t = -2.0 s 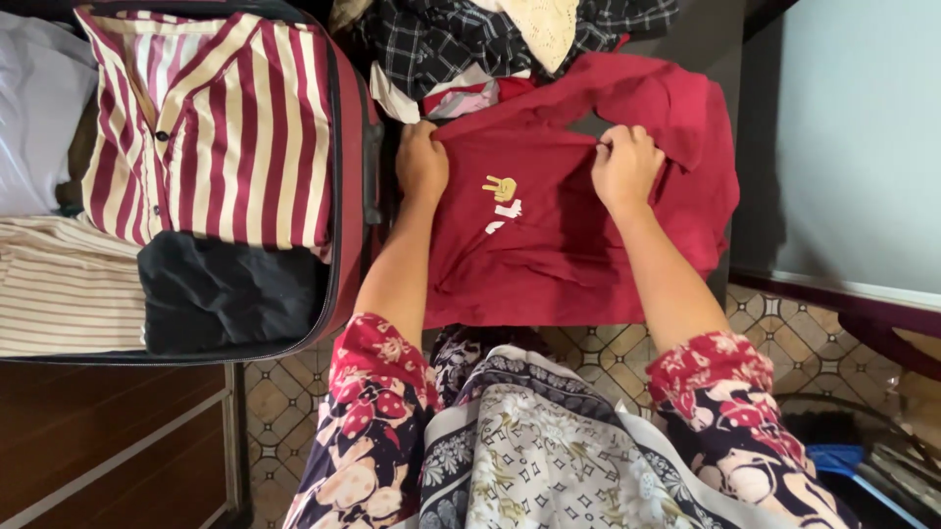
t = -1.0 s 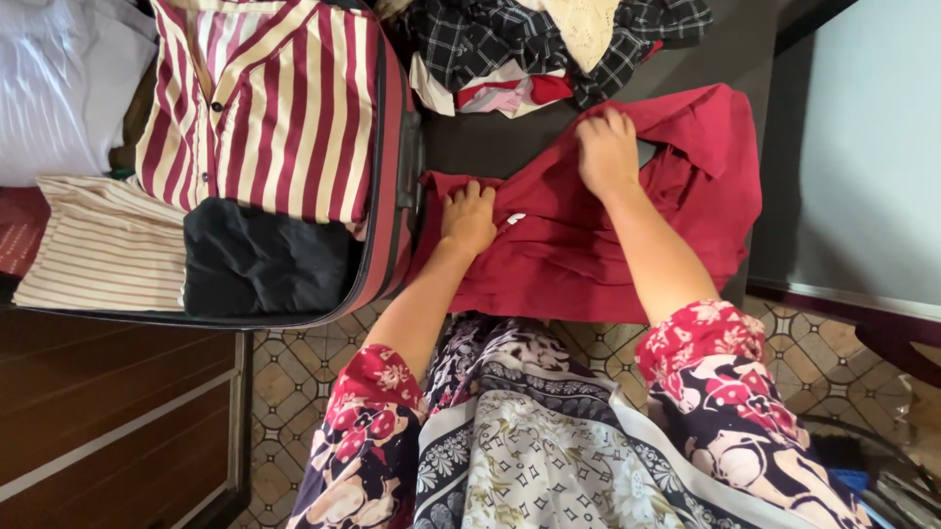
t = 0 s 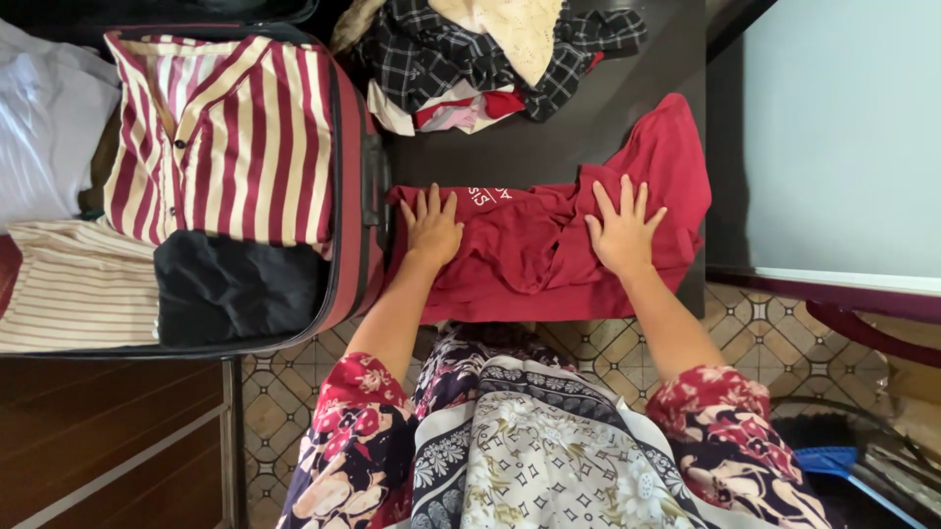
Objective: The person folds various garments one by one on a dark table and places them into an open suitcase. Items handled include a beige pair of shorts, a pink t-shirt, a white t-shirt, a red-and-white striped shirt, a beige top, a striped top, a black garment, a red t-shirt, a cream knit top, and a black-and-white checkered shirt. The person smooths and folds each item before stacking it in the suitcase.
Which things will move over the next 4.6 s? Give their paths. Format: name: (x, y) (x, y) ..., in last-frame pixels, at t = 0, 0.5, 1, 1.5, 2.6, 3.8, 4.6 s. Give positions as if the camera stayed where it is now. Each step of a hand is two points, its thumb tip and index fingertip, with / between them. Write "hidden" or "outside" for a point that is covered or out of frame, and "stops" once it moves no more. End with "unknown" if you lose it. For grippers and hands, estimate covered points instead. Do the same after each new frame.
red long-sleeved t-shirt: (551, 247) (563, 240) (567, 235) (571, 228) (558, 240) (567, 249) (557, 239)
left hand: (459, 224)/(451, 195) (436, 203)/(433, 183) (471, 233)/(489, 212) (469, 226)/(481, 218) (453, 222)/(448, 184) (579, 233)/(582, 221) (643, 244)/(637, 212)
right hand: (590, 219)/(600, 183) (629, 198)/(644, 166) (632, 199)/(648, 171) (731, 247)/(737, 236) (555, 281)/(569, 234) (710, 226)/(726, 210) (690, 240)/(705, 243)

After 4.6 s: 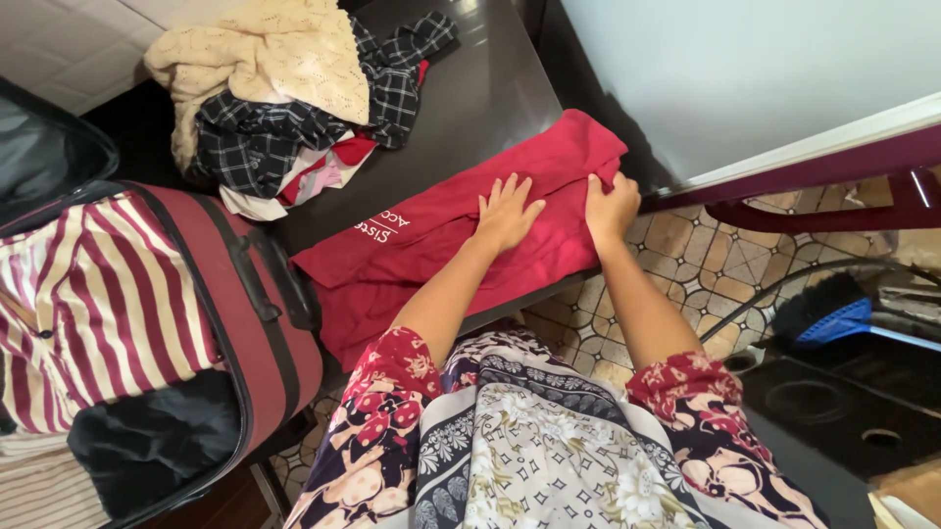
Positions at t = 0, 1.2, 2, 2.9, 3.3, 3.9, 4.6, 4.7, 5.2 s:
red long-sleeved t-shirt: (468, 240) (464, 234) (455, 245) (447, 237) (401, 258) (408, 245) (391, 266) (390, 259) (422, 239)
left hand: (543, 207)/(526, 178) (578, 167)/(574, 134) (477, 172)/(490, 157) (489, 247)/(474, 217) (335, 233)/(383, 232) (369, 282)/(360, 273) (373, 260)/(357, 253) (352, 249)/(367, 231) (362, 261)/(369, 255)
right hand: (586, 180)/(602, 175) (609, 214)/(648, 210) (537, 254)/(541, 247) (520, 229)/(529, 210) (407, 265)/(406, 228) (435, 242)/(458, 208) (413, 256)/(406, 234) (405, 260)/(387, 234) (452, 255)/(443, 238)

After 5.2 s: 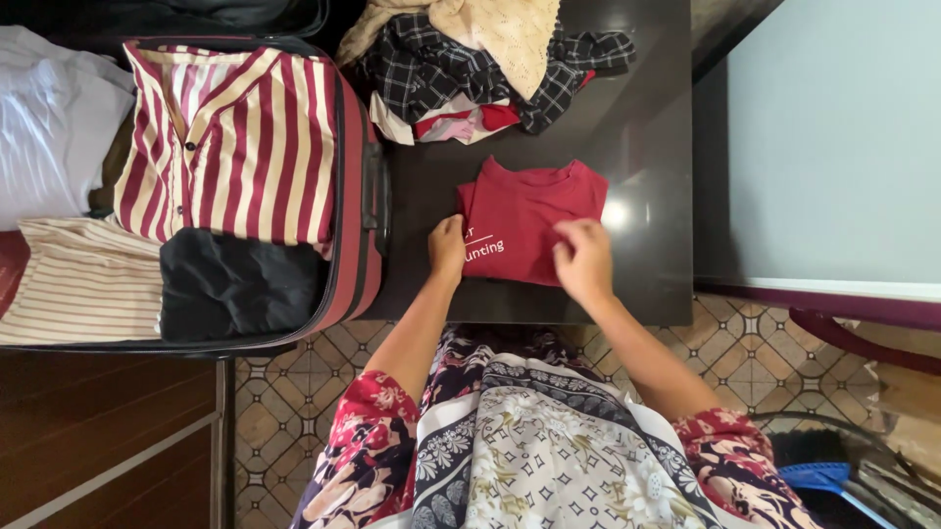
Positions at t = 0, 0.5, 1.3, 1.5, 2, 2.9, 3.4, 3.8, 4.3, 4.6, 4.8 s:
red long-sleeved t-shirt: (529, 220) (525, 225) (520, 224) (511, 217) (515, 223) (437, 162) (26, 103) (34, 170) (24, 181) outside outside
left hand: (458, 213)/(461, 212) (473, 202)/(463, 200) (464, 190)/(455, 191) (448, 187)/(425, 179) (491, 239)/(453, 214) (313, 183)/(298, 131) outside outside outside (10, 175)/outside (145, 193)/(134, 161)
right hand: (559, 246)/(560, 228) (572, 212)/(592, 202) (586, 197)/(586, 195) (575, 183)/(576, 174) (531, 230)/(549, 197) (431, 180)/(418, 132) outside outside outside (75, 200)/(70, 183) (193, 205)/(188, 191)

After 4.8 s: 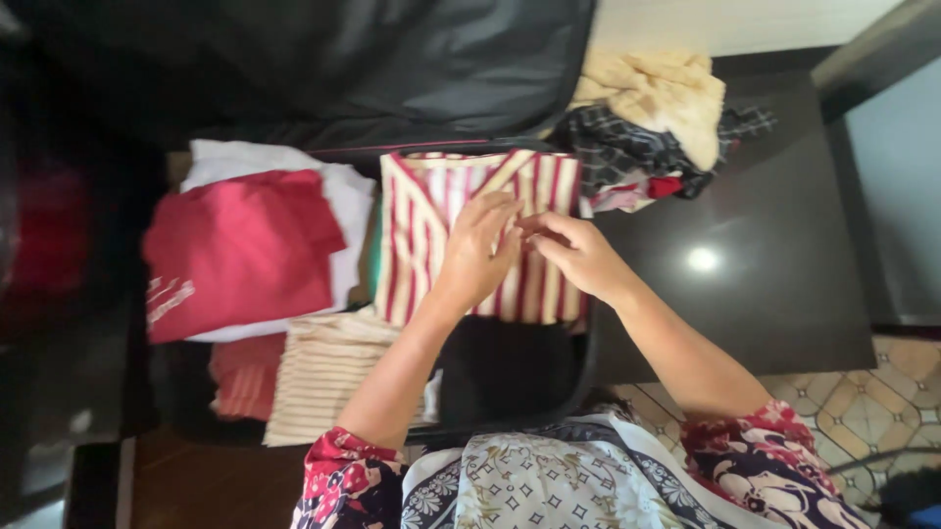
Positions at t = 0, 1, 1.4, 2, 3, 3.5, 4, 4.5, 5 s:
cream knit top: (659, 94) (662, 125) (713, 272) (698, 259) (785, 220) (755, 221) (700, 261) (688, 267) (670, 257)
left hand: (513, 231)/(518, 203) (642, 191)/(624, 176) (685, 212)/(670, 176) (682, 260)/(687, 224) (772, 139)/(756, 145) (680, 245)/(675, 244) (627, 323)/(623, 315) (673, 315)/(670, 303) (807, 257)/(823, 254)
right hand: (533, 241)/(520, 229) (739, 215)/(733, 212) (769, 329)/(760, 323) (752, 250)/(750, 237) (939, 198)/outside (929, 265)/(938, 253) (853, 322)/(841, 311) (820, 302)/(811, 286) (827, 315)/(811, 342)

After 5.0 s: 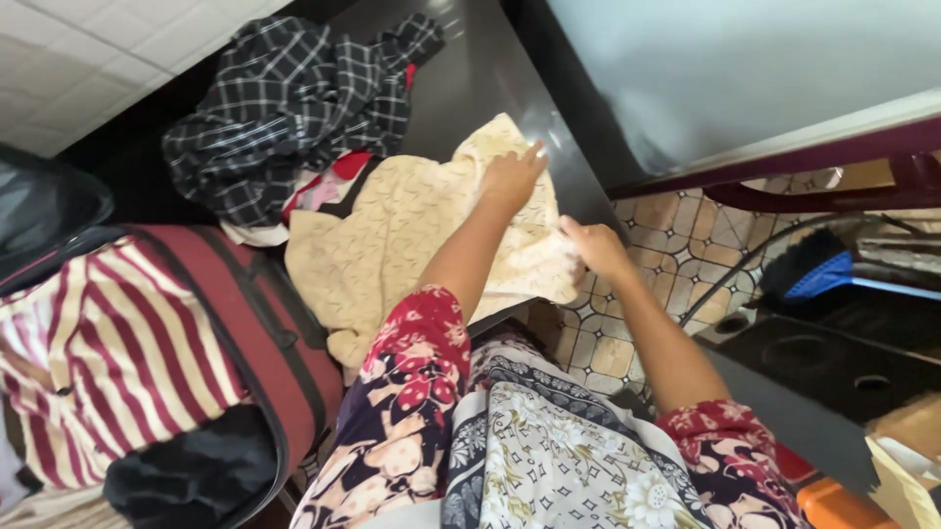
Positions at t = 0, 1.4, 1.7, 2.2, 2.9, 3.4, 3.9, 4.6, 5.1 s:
cream knit top: (419, 235) (459, 166) (494, 151) (472, 107) (477, 179) (471, 183) (463, 189) (469, 192) (464, 197)
left hand: (523, 176)/(539, 161) (326, 73)/(328, 67) outside unknown
right hand: (562, 229)/(568, 256) (581, 133)/(572, 127) (625, 117)/(625, 107) (603, 196)/(604, 183) (487, 274)/(482, 259) (579, 179)/(579, 164) (628, 151)/(631, 135) (611, 247)/(596, 216) (579, 162)/(574, 149)

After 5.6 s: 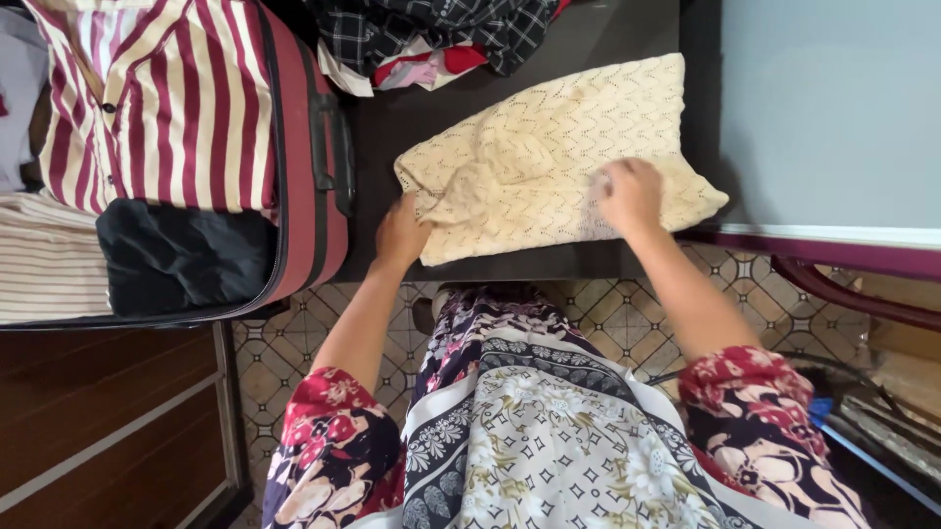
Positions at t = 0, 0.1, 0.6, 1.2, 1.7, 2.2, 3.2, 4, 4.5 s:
cream knit top: (551, 165) (554, 165) (552, 159) (562, 158) (562, 162) (569, 156) (568, 152) (549, 156) (558, 183)
left hand: (434, 223)/(420, 194) (446, 215)/(432, 184) (427, 189)/(430, 177) (438, 167)/(442, 156) (458, 167)/(448, 155) (443, 153)/(438, 160) (462, 120)/(450, 85) (420, 124)/(430, 102) (458, 197)/(434, 162)
right hand: (603, 187)/(602, 169) (560, 179)/(564, 152) (501, 72)/(506, 70) (492, 168)/(496, 147) (484, 150)/(490, 145) (461, 182)/(469, 179) (490, 132)/(474, 116) (636, 100)/(631, 91) (646, 177)/(648, 167)

